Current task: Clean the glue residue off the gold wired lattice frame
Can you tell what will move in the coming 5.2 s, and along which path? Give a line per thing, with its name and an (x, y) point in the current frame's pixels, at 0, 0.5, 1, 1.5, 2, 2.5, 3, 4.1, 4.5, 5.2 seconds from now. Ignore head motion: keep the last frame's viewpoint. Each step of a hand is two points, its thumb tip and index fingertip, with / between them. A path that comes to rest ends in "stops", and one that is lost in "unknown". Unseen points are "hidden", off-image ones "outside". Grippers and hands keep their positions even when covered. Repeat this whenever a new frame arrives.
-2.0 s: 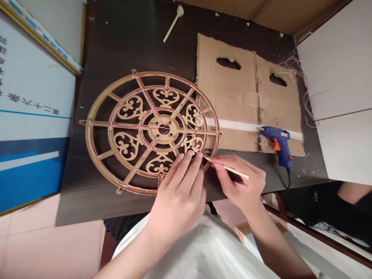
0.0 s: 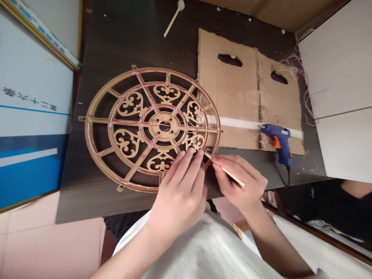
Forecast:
thin wooden stick: (225, 170) (241, 156) (213, 160) (208, 158) (217, 150) (209, 157) (204, 156) (211, 154) (228, 141) (227, 165)
right hand: (218, 163)/(211, 165) (232, 151)/(217, 149) (213, 152)/(209, 160) (211, 152)/(209, 162) (217, 150)/(209, 155) (213, 153)/(208, 161) (210, 153)/(208, 162) (214, 154)/(207, 159) (218, 141)/(210, 150) (223, 162)/(212, 163)

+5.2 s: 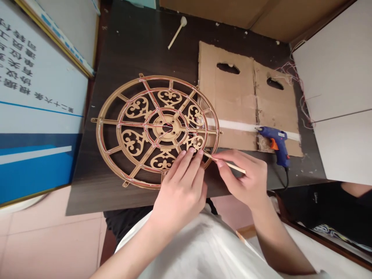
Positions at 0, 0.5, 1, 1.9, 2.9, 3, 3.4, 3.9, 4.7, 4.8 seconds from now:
thin wooden stick: (225, 162) (225, 162) (228, 161) (227, 156) stops
right hand: (221, 160)/(211, 161) (222, 159)/(212, 161) (226, 157)/(215, 160) (222, 155)/(214, 155) stops

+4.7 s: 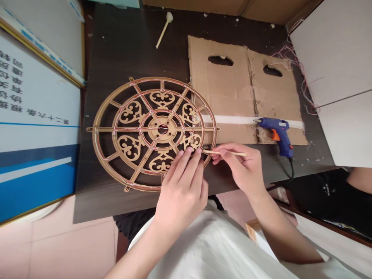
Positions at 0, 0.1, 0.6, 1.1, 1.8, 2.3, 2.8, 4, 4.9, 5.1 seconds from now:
thin wooden stick: (224, 153) (224, 153) (226, 152) (229, 153) (205, 162) (205, 163) (215, 160) (252, 134) (236, 155) (229, 156)
right hand: (219, 149)/(212, 152) (218, 150)/(213, 152) (220, 148)/(215, 153) (227, 146)/(219, 156) (207, 153)/(209, 159) (206, 153)/(207, 159) (209, 151)/(210, 155) (231, 133)/(225, 133) (221, 153)/(220, 157) (217, 154)/(215, 158)

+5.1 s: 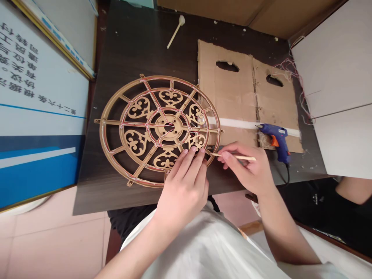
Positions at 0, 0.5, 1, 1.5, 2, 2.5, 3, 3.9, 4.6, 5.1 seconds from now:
thin wooden stick: (233, 157) (232, 154) (231, 156) (229, 158) (232, 158) (229, 160) (232, 161) (229, 164) (230, 163) (231, 160)

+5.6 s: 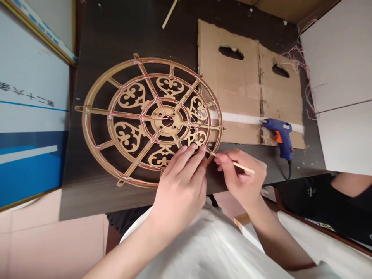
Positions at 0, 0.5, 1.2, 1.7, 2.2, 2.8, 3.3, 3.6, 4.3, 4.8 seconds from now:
thin wooden stick: (231, 161) (231, 161) (236, 160) (235, 160) (229, 161) (229, 161) (230, 161) (243, 158) (232, 162) (227, 163)
right hand: (221, 155)/(218, 165) (220, 155)/(216, 163) (227, 153)/(221, 162) (227, 153)/(221, 163) (219, 155)/(214, 161) (221, 155)/(213, 158) (223, 154)/(215, 160) (233, 149)/(224, 155) (221, 155)/(213, 156) (222, 158)/(217, 159)

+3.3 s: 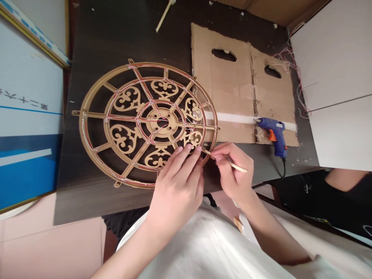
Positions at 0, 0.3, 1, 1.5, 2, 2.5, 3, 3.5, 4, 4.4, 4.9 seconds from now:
thin wooden stick: (225, 160) (237, 156) (227, 161) (223, 163) (220, 161) (219, 161) (219, 162) (219, 162) (218, 161) (218, 162) (221, 161)
right hand: (219, 154)/(211, 160) (228, 148)/(219, 155) (216, 155)/(209, 156) (217, 158)/(212, 159) (218, 156)/(212, 159) (217, 157)/(212, 161) (217, 157)/(212, 161) (216, 156)/(213, 160) (215, 156)/(211, 160) (213, 156)/(211, 161) (218, 156)/(215, 161)

